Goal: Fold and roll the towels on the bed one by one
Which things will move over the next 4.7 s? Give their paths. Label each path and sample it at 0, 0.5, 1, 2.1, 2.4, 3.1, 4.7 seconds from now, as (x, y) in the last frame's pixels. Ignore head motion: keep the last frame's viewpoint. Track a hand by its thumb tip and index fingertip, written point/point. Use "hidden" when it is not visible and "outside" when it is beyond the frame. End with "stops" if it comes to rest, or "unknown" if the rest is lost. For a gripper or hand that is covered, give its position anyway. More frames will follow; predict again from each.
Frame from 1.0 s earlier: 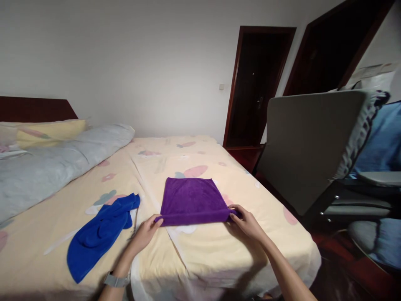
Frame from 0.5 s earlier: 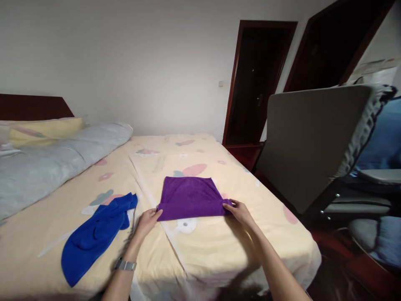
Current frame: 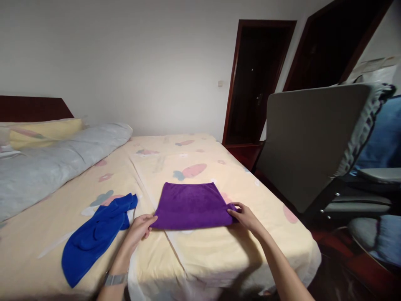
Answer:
purple towel: (192, 207) (194, 219) (195, 216) (191, 213) (190, 207) (192, 206) (193, 211)
left hand: (159, 215)/(155, 220) (155, 233)/(152, 228) (183, 252)/(189, 230) (156, 237)/(163, 229) (158, 216)/(158, 220) (159, 210)/(154, 219) (160, 212)/(160, 215)
right hand: (228, 208)/(227, 205) (233, 223)/(233, 215) (204, 250)/(198, 225) (231, 230)/(220, 217) (226, 210)/(225, 203) (227, 204)/(226, 198) (229, 209)/(224, 201)

